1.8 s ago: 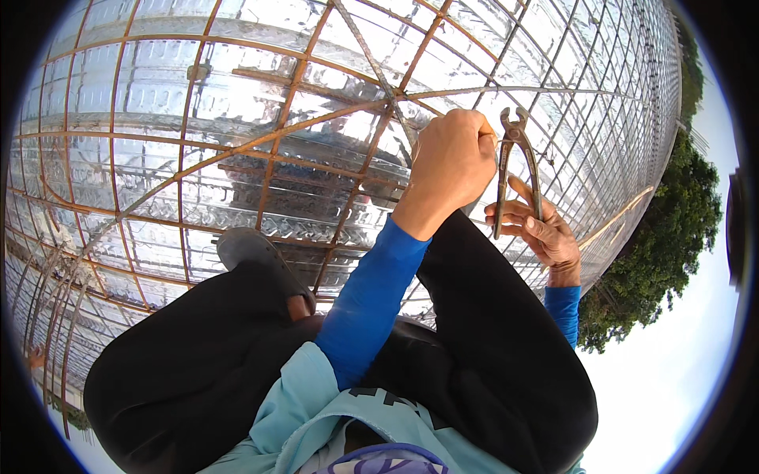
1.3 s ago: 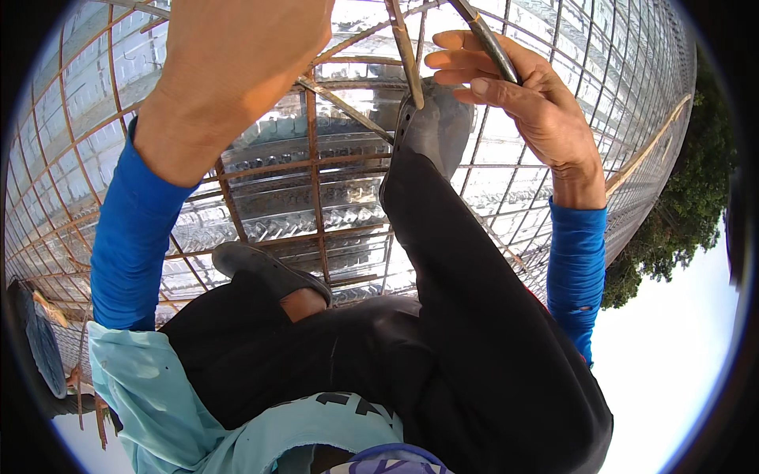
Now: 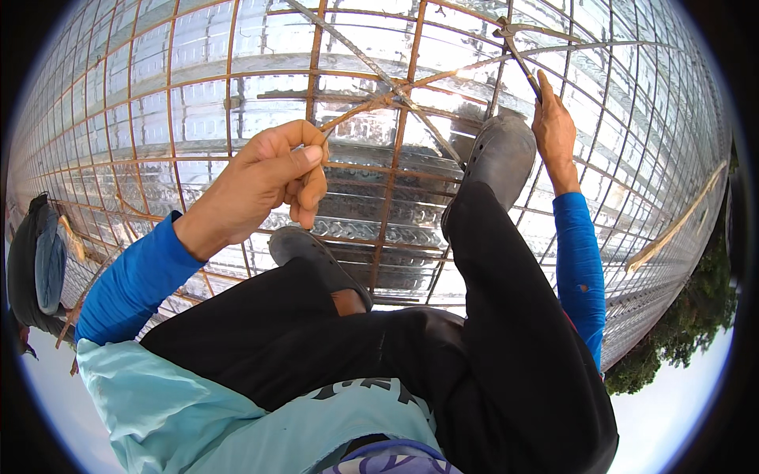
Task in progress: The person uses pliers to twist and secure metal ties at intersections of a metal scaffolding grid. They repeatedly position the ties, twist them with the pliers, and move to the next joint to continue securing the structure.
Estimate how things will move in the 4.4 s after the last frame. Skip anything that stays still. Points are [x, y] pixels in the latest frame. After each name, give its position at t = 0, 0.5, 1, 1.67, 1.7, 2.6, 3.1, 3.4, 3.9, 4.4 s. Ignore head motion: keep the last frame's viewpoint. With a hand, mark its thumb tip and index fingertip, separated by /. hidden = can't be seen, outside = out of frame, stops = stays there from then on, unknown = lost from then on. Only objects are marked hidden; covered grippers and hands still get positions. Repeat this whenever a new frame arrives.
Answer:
thin tie wire: [325, 140] [319, 143] [336, 155] [342, 171] [345, 168] [357, 176] [353, 171] [352, 157] [357, 178] [363, 152]
left hand: [319, 144]/[325, 162] [315, 147]/[318, 166] [316, 186]/[331, 184] [323, 179]/[348, 184] [327, 181]/[350, 185] [324, 201]/[331, 201] [334, 190]/[346, 210] [308, 179]/[319, 152] [357, 183]/[365, 211] [330, 191]/[337, 178]
right hand: [538, 101]/[541, 72] [464, 89]/[467, 64] [360, 130]/[366, 146] [348, 131]/[348, 142] [348, 133]/[349, 144] [379, 135]/[379, 153] [384, 125]/[391, 149] [392, 117]/[385, 140] [360, 173]/[359, 165] [379, 146]/[368, 154]

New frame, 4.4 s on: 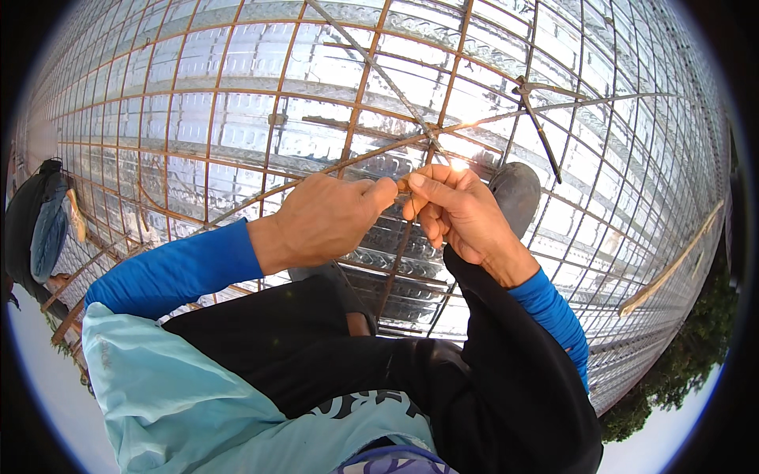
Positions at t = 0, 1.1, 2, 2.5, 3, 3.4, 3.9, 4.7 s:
thin tie wire: [401, 181] [398, 215] [384, 208] [372, 237] [356, 250] [357, 260] [354, 250] [357, 249]
left hand: [366, 212]/[375, 201] [365, 237]/[364, 231] [357, 224]/[349, 221] [364, 245]/[366, 267] [345, 255]/[349, 272] [349, 268]/[350, 283] [346, 259]/[349, 280] [347, 257]/[348, 281]
right hand: [417, 177]/[405, 183] [405, 198]/[407, 231] [402, 189]/[397, 205] [388, 237]/[387, 230] [400, 244]/[375, 215] [370, 261]/[368, 252] [384, 251]/[356, 225] [370, 240]/[365, 228]

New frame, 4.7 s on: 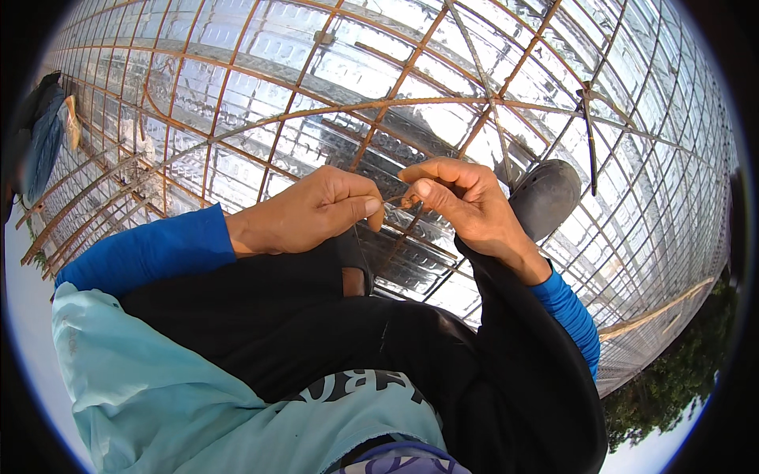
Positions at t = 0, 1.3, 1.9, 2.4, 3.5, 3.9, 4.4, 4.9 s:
thin tie wire: [393, 199] [386, 177] [388, 172] [398, 175] [417, 141] [517, 100] [557, 125] [567, 121]
left hand: [379, 205]/[371, 233] [376, 173]/[367, 207] [379, 174]/[368, 207] [376, 181]/[380, 174] [387, 146]/[403, 132] [508, 99]/[492, 119] [555, 126]/[543, 137] [568, 111]/[555, 135]
right hand: [413, 193]/[404, 178] [414, 182]/[406, 143] [422, 180]/[423, 163] [405, 196]/[430, 194] [429, 148]/[411, 164] [535, 114]/[531, 94] [566, 124]/[564, 101] [574, 136]/[572, 120]

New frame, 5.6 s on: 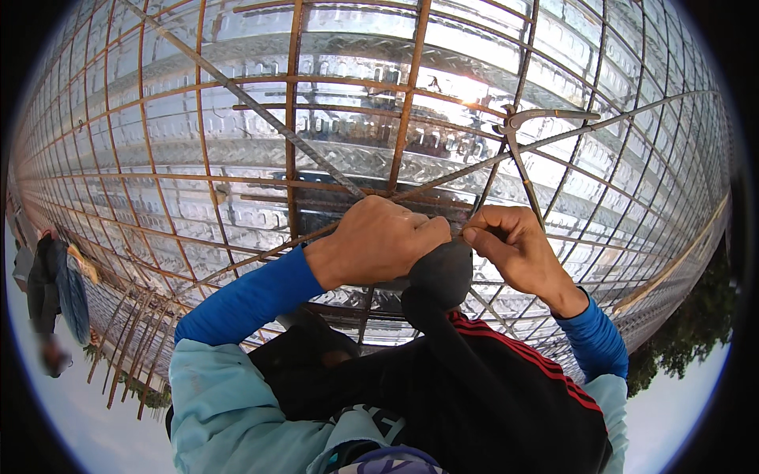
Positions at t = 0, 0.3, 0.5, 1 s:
thin tie wire: [458, 233] [452, 279] [451, 282] [462, 252]
left hand: [435, 244]/[424, 237] [421, 274]/[423, 265] [420, 275]/[424, 264] [418, 239]/[436, 230]
right hand: [469, 237]/[469, 244] [460, 273]/[458, 286] [461, 278]/[459, 290] [483, 261]/[480, 274]

